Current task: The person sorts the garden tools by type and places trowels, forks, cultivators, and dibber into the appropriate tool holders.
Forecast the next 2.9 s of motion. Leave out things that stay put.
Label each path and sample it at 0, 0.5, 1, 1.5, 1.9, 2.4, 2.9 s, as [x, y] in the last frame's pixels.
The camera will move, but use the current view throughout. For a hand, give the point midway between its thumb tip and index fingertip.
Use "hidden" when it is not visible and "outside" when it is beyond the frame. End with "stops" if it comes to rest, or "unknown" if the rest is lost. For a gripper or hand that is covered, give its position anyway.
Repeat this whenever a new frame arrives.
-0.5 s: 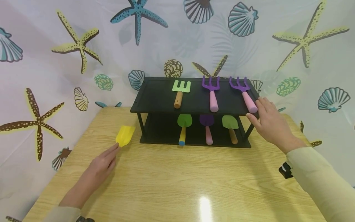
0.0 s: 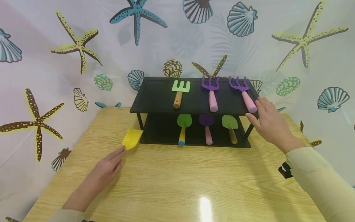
yellow toy shovel: [131, 141] [144, 140] [154, 134] [159, 127] [159, 123] [159, 121] hidden
left hand: [127, 154] [139, 152] [150, 145] [157, 136] [159, 133] [161, 130] unknown

